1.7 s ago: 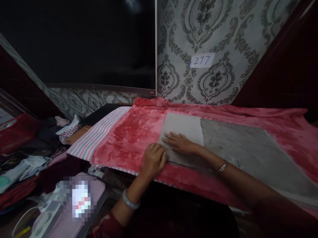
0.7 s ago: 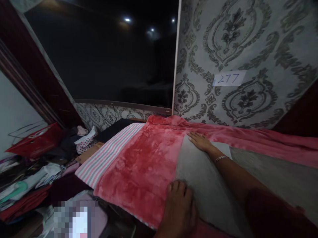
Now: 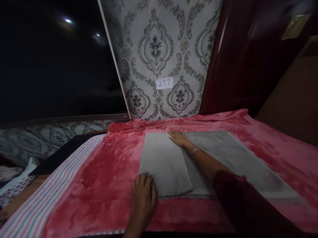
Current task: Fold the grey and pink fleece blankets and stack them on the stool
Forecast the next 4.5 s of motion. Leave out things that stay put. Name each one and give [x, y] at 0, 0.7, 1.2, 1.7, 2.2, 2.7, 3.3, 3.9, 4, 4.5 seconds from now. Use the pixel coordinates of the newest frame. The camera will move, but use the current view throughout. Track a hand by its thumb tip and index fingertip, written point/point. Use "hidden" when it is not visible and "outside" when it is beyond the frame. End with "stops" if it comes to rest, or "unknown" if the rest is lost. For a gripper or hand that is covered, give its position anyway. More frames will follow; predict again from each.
grey fleece blanket: [201, 161] [201, 161] [201, 161] [191, 154] [200, 153] stops
left hand: [151, 184]/[155, 182] [152, 179]/[153, 179] [187, 151]/[183, 142] [190, 153]/[189, 144] [204, 162]/[207, 160] [240, 190]/[238, 186] [237, 185]/[235, 189] [240, 189]/[237, 191] [240, 190]/[237, 191] [242, 191]/[240, 193]
right hand: [170, 137]/[168, 132] [180, 186]/[173, 169] [268, 169]/[263, 156] [275, 173]/[272, 172] [287, 175]/[286, 176] [282, 176]/[290, 181] [286, 177]/[297, 183] [287, 178]/[297, 184] [287, 178]/[297, 185] [291, 179]/[298, 186]

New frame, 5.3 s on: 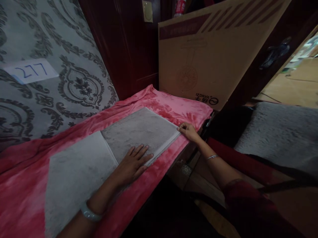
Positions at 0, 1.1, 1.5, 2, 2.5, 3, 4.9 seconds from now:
left hand: [146, 167]/[153, 156] [148, 168]/[152, 153] [145, 165]/[144, 148] [134, 149]/[132, 137] [136, 149]/[132, 137] [137, 151]/[133, 138] [110, 163]/[109, 153]
right hand: [177, 129]/[180, 130] [175, 130]/[177, 130] [176, 130]/[177, 130] [171, 127]/[169, 124] [152, 130]/[152, 122] [140, 122]/[139, 115] unknown

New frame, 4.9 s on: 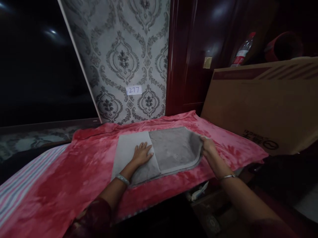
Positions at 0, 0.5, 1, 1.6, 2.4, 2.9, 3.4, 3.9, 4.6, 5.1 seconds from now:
grey fleece blanket: hidden [149, 155] [149, 153] [144, 156] [143, 155] [143, 156] stops
left hand: [152, 153]/[152, 146] [134, 137]/[137, 140] [148, 134]/[145, 128] [129, 139]/[129, 139] [125, 145]/[126, 137] [126, 148]/[125, 138] unknown

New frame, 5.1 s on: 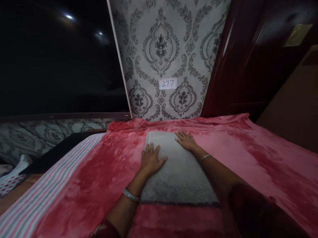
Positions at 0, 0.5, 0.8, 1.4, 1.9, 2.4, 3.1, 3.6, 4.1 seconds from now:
left hand: [165, 159]/[158, 147] [164, 160]/[156, 147] [164, 160]/[156, 148] [151, 154]/[153, 146] [150, 153]/[153, 146] [149, 152]/[153, 146] [148, 150]/[147, 144] [153, 167]/[148, 150] [140, 171]/[141, 156]
right hand: [176, 139]/[176, 133] [154, 142]/[151, 136] [155, 138]/[153, 134] [156, 154]/[154, 145] [156, 164]/[153, 151] [158, 169]/[153, 157] [206, 167]/[205, 153] [196, 183]/[192, 166] [221, 179]/[212, 166]

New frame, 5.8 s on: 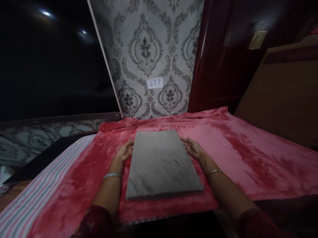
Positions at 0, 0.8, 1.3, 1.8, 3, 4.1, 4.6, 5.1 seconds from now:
grey fleece blanket: [161, 162] [161, 166] [160, 147] outside hidden hidden hidden hidden
left hand: [134, 139]/[139, 139] [141, 146]/[141, 141] unknown
right hand: [185, 138]/[179, 139] [179, 143]/[178, 137] [179, 145]/[176, 134] unknown

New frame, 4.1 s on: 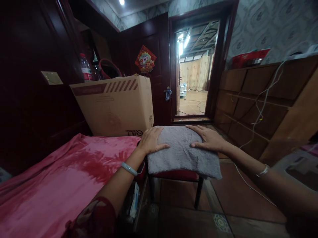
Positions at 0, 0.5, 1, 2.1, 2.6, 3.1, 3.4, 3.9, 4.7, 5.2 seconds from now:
left hand: [169, 146]/[164, 128] [160, 148]/[157, 129] [71, 216]/[72, 194] unknown
right hand: [189, 145]/[185, 126] [189, 145]/[184, 126] [184, 153]/[175, 135] outside unknown

